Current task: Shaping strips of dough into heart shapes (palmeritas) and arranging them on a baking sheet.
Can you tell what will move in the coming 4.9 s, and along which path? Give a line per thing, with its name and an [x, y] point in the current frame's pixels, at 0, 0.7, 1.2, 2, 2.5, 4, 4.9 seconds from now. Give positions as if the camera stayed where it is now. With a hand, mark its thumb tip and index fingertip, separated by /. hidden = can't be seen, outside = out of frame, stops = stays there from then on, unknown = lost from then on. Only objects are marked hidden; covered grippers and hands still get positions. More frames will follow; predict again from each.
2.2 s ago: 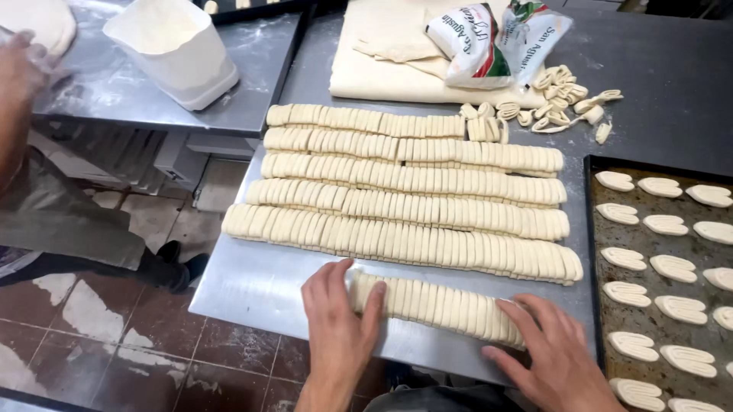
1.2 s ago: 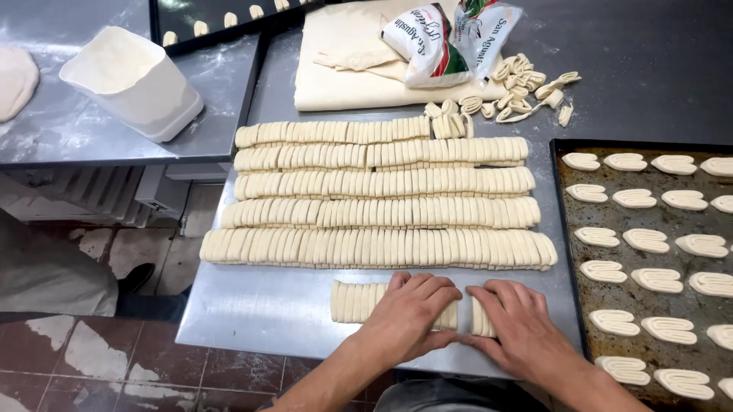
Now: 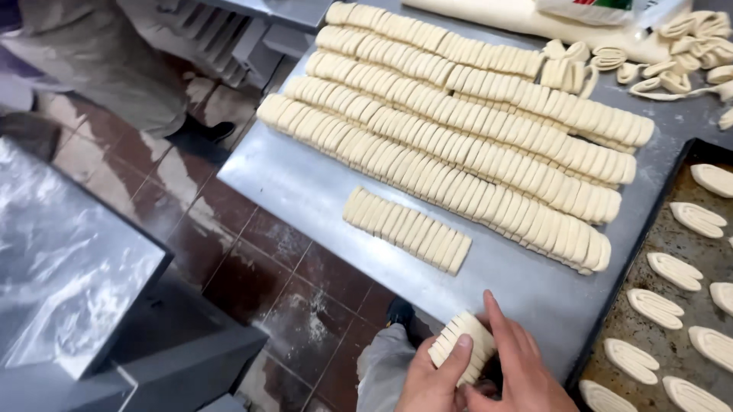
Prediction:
stack of dough slices: [460, 347] outside outside outside outside outside outside
left hand: [458, 340]/[463, 337] outside/[689, 411] outside outside outside outside outside
right hand: [462, 396]/[486, 300] outside outside outside outside outside outside

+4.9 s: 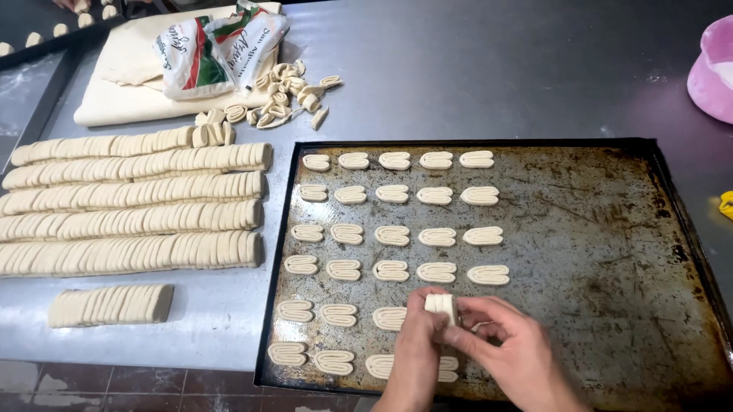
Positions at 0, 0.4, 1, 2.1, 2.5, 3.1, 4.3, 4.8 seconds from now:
stack of dough slices: [441, 308] [409, 312] [381, 327] [488, 235] [463, 196] [493, 227] hidden hidden
heart-shaped dough slice: hidden [491, 348] [492, 371] hidden hidden hidden hidden hidden
heart-shaped dough slice: hidden hidden hidden [528, 247] [552, 181] [526, 159] [526, 159] hidden
left hand: [437, 320]/[453, 297] [399, 307]/[412, 285] [368, 325]/[393, 297] [488, 244]/[480, 220] [460, 203]/[450, 185] [492, 239]/[478, 217] [521, 216]/[535, 175] [118, 301]/[100, 285]
right hand: [454, 341]/[454, 305] [498, 376]/[495, 344] [488, 388]/[485, 345] [532, 266]/[529, 233] [562, 191]/[547, 170] [521, 244]/[505, 199] [550, 203]/[543, 177] [358, 287]/[352, 267]

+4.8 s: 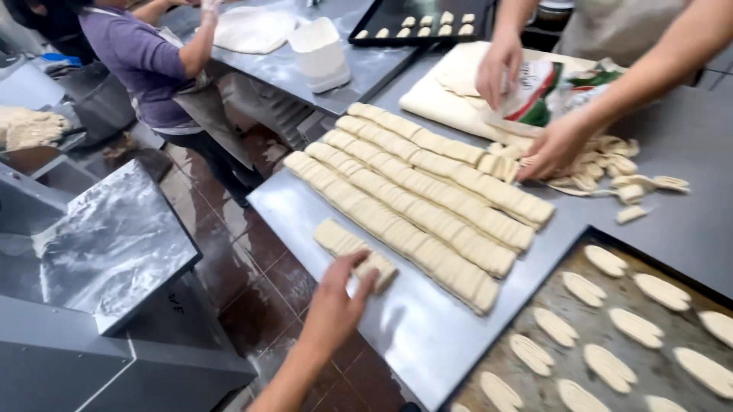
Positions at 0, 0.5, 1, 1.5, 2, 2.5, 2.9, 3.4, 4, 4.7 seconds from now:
short sliced dough log: [353, 253] [355, 257] [355, 255] [343, 249] [334, 238] stops
left hand: [376, 275]/[368, 251] [325, 265]/[345, 235] [324, 263]/[346, 239] [324, 262]/[344, 240] [334, 259]/[343, 228] [329, 282]/[326, 267] [330, 279]/[334, 270] [336, 276]/[340, 267] [335, 278]/[339, 268] [327, 275]/[336, 278]
right hand: outside/[561, 394] [336, 277]/[365, 239] [337, 267]/[363, 242] [337, 293]/[348, 258] [335, 295]/[373, 261] [343, 297]/[361, 260] [340, 295]/[355, 254] [346, 297]/[355, 259] [341, 293]/[355, 256] [333, 315]/[359, 263]

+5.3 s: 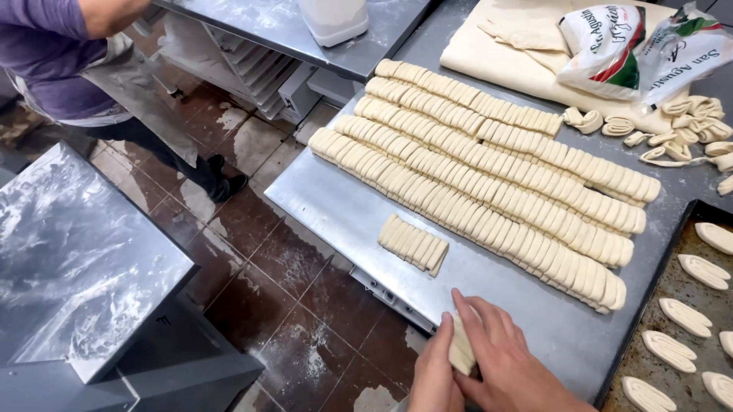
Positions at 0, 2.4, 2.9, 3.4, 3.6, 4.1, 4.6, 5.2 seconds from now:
stack of dough slices: [462, 346] hidden outside outside outside outside outside outside
right hand: [452, 378]/[452, 296] outside outside outside outside outside outside outside

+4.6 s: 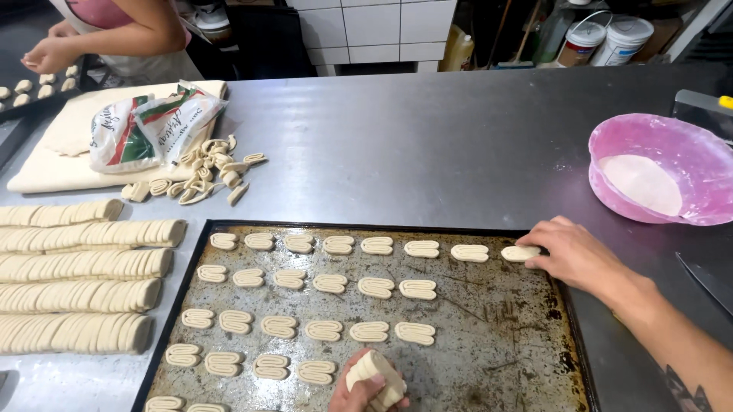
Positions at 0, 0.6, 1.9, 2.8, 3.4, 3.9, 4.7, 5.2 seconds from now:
stack of dough slices: [376, 379] [376, 405] outside outside outside outside hidden hidden
left hand: [375, 381]/[372, 350] outside/[382, 390] outside/[360, 409] outside [331, 405]/[344, 401] [291, 389]/[315, 374] outside outside/[347, 388]
right hand: [528, 262]/[519, 245] outside/[401, 396] outside outside outside outside outside outside/[420, 390]

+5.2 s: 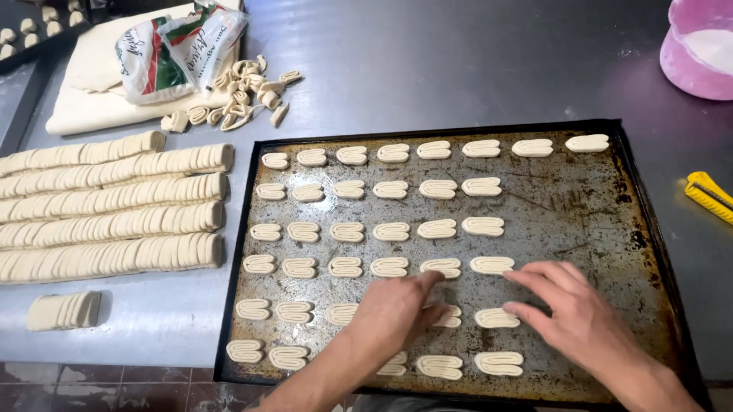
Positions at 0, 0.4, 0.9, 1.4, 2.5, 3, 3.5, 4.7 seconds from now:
short sliced dough log: [63, 311] [63, 311] [63, 311] [63, 311] [63, 311] [63, 311] [44, 310] [98, 324]
heart-shaped dough slice: hidden hidden hidden hidden [586, 157] [544, 176] hidden hidden
left hand: [441, 301]/[438, 277] [439, 277]/[440, 259] [439, 233]/[435, 211] [441, 199]/[430, 184] [504, 196]/[490, 162] [477, 208]/[453, 176] outside [106, 341]/[91, 305]
right hand: [512, 309]/[506, 276] [496, 277]/[485, 255] [493, 233]/[487, 208] [525, 232]/[524, 200] [552, 197]/[539, 172] unknown

